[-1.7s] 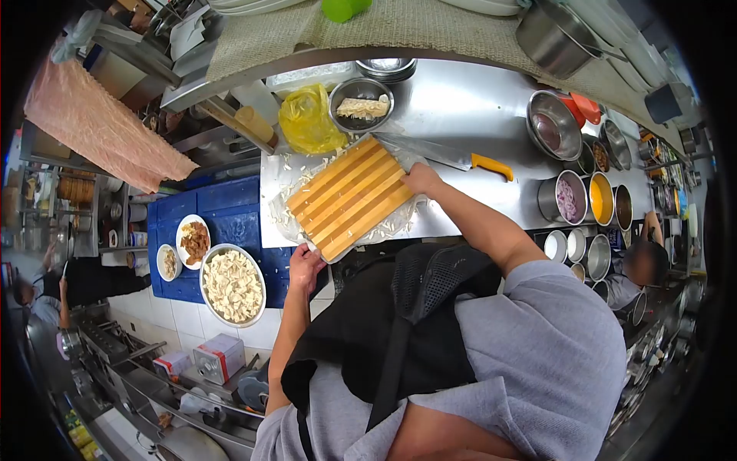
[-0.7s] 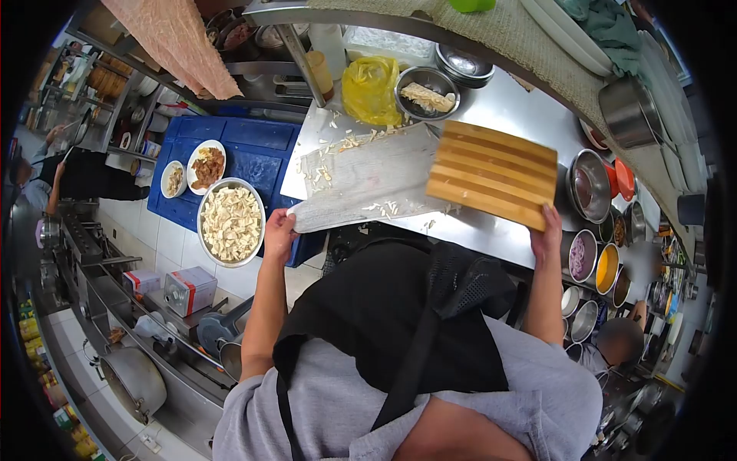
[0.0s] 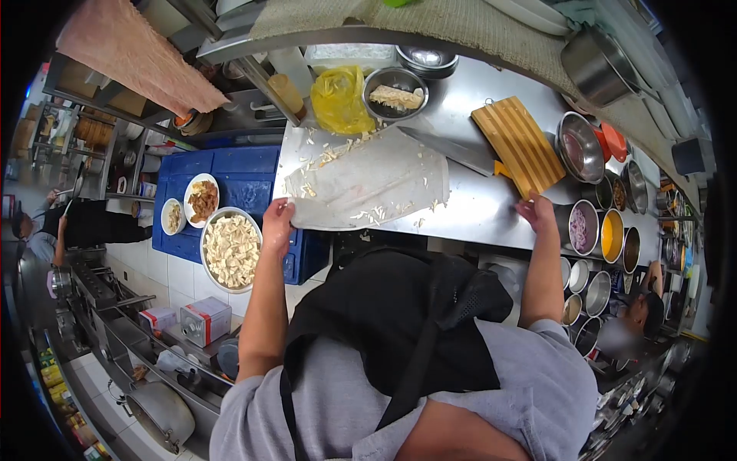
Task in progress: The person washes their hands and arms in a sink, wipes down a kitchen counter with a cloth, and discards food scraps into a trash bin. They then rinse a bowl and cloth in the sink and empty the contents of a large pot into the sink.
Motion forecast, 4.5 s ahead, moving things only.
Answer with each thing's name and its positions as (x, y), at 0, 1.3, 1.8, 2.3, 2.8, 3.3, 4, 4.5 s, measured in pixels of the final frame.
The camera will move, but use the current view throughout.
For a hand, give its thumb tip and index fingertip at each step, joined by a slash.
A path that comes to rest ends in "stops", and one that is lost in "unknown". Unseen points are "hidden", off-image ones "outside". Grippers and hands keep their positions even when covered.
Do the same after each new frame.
white cloth: (366, 182) (370, 180) (367, 179) (362, 179) (339, 188) (320, 190) (347, 187) (359, 158)
large knife with yellow handle: (466, 156) (450, 146) (456, 131) (481, 131) stops
left hand: (292, 206)/(293, 202) (286, 217)/(289, 216) (279, 229)/(281, 226) (281, 228)/(284, 227) (289, 228)/(293, 225) (278, 213)/(282, 213) (344, 177)/(335, 159) (381, 181)/(371, 161)
right hand: (532, 191)/(528, 193) (453, 160)/(447, 139) (463, 141)/(462, 121) (443, 202)/(441, 192) (415, 162)/(410, 156) (390, 146)/(384, 135) (367, 156)/(366, 152) (405, 111)/(404, 116)

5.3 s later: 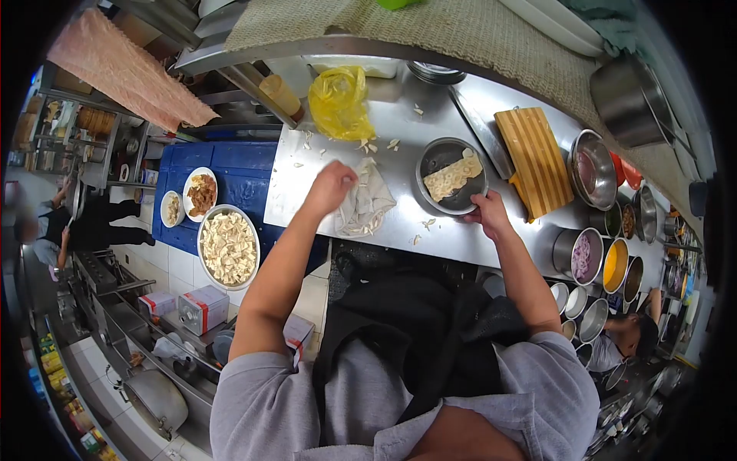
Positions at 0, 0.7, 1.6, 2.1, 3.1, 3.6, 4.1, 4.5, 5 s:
white cloth: (365, 202) (365, 202) (365, 202) (354, 181) (356, 173) (356, 157) (278, 164) (281, 174) (332, 169)
steel bowl for scraps: (451, 176) (466, 208) (455, 175) (470, 220) (474, 231) (476, 238) (464, 279) (416, 337) (418, 299)
yellow plastic bag: (341, 103) (346, 102) (474, 186) (478, 228) (484, 237) (484, 245) (469, 289) (419, 345) (418, 303)
left hand: (349, 184)/(352, 179) (339, 113)/(331, 84) (461, 209)/(467, 190) (380, 207)/(362, 176) (352, 170)/(350, 154) (354, 167)/(354, 152) (283, 179)/(271, 170) (294, 178)/(286, 157) (333, 164)/(337, 144)
right hand: (472, 196)/(467, 193) (483, 229)/(479, 223) (482, 186)/(489, 176) (489, 227)/(486, 214) (492, 238)/(488, 223) (493, 244)/(491, 229) (473, 297)/(474, 283) (424, 355)/(429, 344) (428, 317)/(431, 310)

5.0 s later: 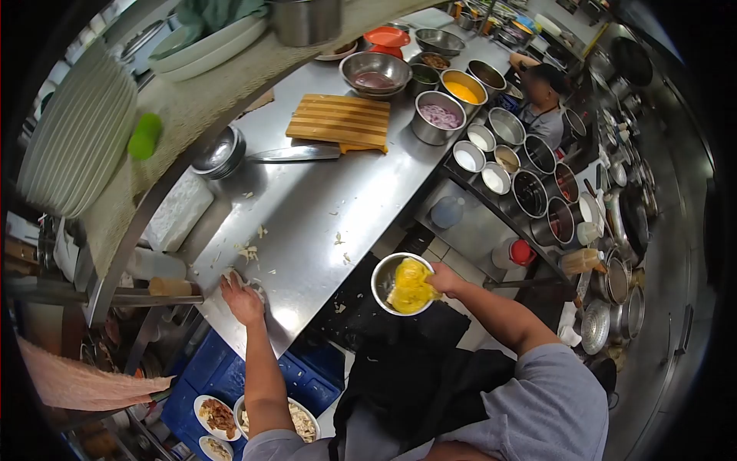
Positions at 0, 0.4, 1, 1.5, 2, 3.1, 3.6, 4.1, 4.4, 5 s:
white cloth: (245, 289) (304, 254) (409, 270) (308, 321) (235, 308) (396, 251) (207, 276) (271, 186) (374, 206) (255, 330)
steel bowl for scraps: (404, 284) (387, 273) (422, 277) (421, 286) (414, 286) (410, 267) (406, 281) (410, 252) (413, 240) (399, 285)
yellow plastic bag: (411, 286) (396, 274) (428, 278) (431, 287) (421, 290) (416, 271) (414, 285) (415, 257) (419, 244) (407, 287)
left hand: (244, 287)/(231, 273) (310, 267)/(307, 251) (401, 268)/(410, 254) (300, 318)/(295, 302) (240, 308)/(223, 302) (386, 257)/(392, 244) (210, 278)/(198, 272) (269, 196)/(270, 179) (369, 216)/(379, 204) (253, 333)/(247, 316)
right hand: (424, 281)/(419, 276) (410, 266)/(407, 261) (443, 269)/(436, 261) (444, 278)/(437, 273) (435, 289)/(427, 281) (427, 270)/(422, 260) (424, 283)/(418, 275) (427, 257)/(423, 249) (434, 245)/(430, 237) (421, 282)/(414, 275)

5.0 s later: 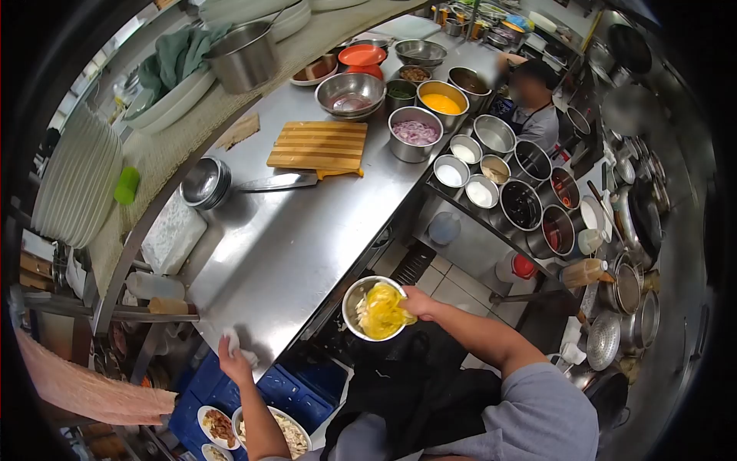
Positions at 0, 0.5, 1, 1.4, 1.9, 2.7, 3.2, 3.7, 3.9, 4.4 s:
white cloth: (238, 347) (383, 306) (447, 313) (479, 312) (405, 323) (269, 338) (212, 311) (367, 281) (332, 296) (334, 420)
steel bowl for scraps: (375, 308) (392, 314) (455, 313) (466, 320) (433, 318) (349, 344) (372, 310) (388, 297) (388, 301) (367, 348)
yellow plastic bag: (385, 310) (398, 317) (461, 317) (472, 323) (441, 321) (357, 344) (379, 315) (394, 303) (396, 304) (376, 343)
left hand: (236, 349)/(231, 334) (371, 308)/(382, 293) (438, 314)/(453, 295) (472, 312)/(486, 294) (394, 329)/(404, 305) (276, 348)/(269, 336) (214, 309)/(207, 298) (356, 281)/(359, 267) (324, 306)/(324, 287) (328, 428)/(315, 416)
right hand: (398, 305)/(392, 298) (413, 309)/(410, 302) (476, 315)/(473, 308) (487, 320)/(482, 312) (462, 312)/(458, 302) (371, 336)/(360, 331) (391, 311)/(384, 302) (406, 298)/(401, 289) (409, 299)/(401, 292) (383, 328)/(373, 327)

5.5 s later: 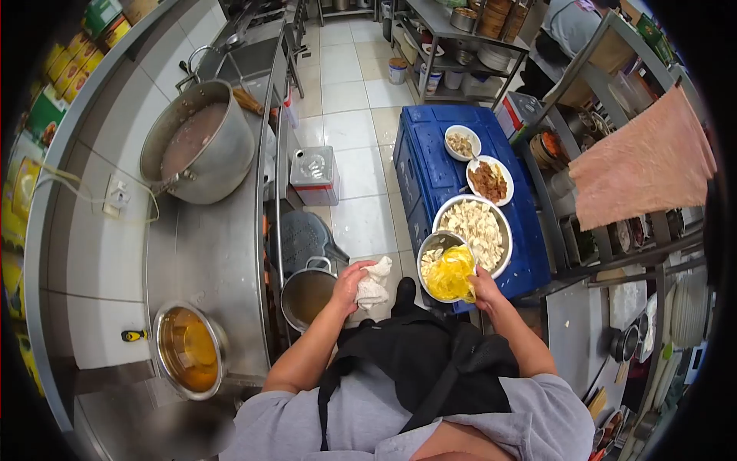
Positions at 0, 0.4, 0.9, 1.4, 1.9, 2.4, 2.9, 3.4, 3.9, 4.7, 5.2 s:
white cloth: (373, 284) (369, 177) (339, 93) (353, 50) (321, 35) (327, 8) outside outside outside hidden hidden
steel bowl for scraps: (447, 266) (428, 160) (422, 103) (411, 61) (376, 26) (377, 10) outside outside outside outside outside
yellow plastic bag: (453, 272) (430, 175) (430, 126) (420, 84) (384, 44) (386, 27) (376, 7) outside outside outside outside
left hand: (366, 270)/(376, 263) (357, 155)/(365, 159) (334, 80)/(340, 85) (353, 41)/(356, 46) (316, 27)/(320, 31) (333, 3)/(331, 7) outside outside outside outside outside
right hand: (463, 276)/(458, 265) (448, 167)/(443, 160) (433, 110)/(431, 106) (421, 65)/(420, 64) (386, 26)/(384, 26) (382, 9)/(381, 11) outside outside outside outside outside

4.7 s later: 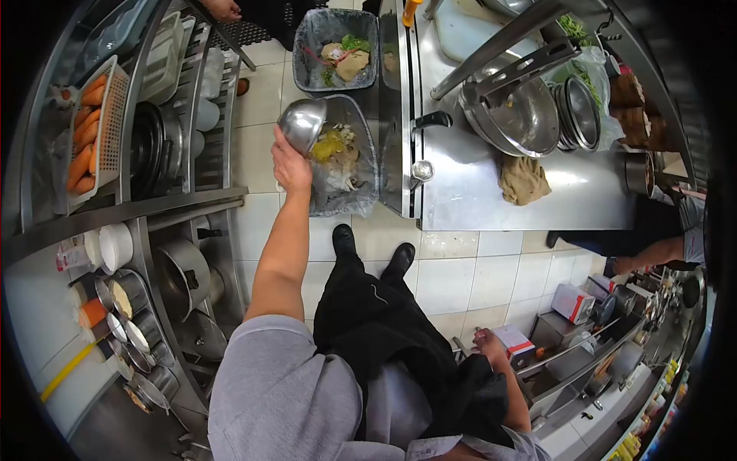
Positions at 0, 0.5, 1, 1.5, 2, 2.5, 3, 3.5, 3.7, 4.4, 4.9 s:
white cloth: hidden hidden (314, 234) (309, 239) (302, 197) (314, 174) (326, 195) (288, 153) (328, 195) (241, 168) (316, 193)
steel bowl for scraps: (302, 126) (315, 170) (329, 190) (435, 223) (524, 301) (526, 320) (520, 321) (520, 319) (519, 324) (519, 317) (514, 315)
left hand: (299, 155)/(279, 128) (317, 197)/(296, 178) (304, 213)/(302, 199) (303, 207)/(315, 185) (295, 183)/(296, 181) (309, 162)/(310, 156) (309, 156)/(309, 149) (253, 131)/(257, 129) (306, 165)/(309, 162) (198, 113)/(205, 100) (302, 172)/(297, 169)
right hand: (475, 339)/(476, 335) (468, 342)/(468, 336) (418, 273)/(417, 247) (471, 247)/(478, 213) (529, 322)/(536, 311) (526, 341)/(533, 331) (521, 341)/(527, 332) (520, 340)/(527, 331) (520, 343)/(530, 333) (519, 337)/(526, 327) (514, 339)/(521, 330)

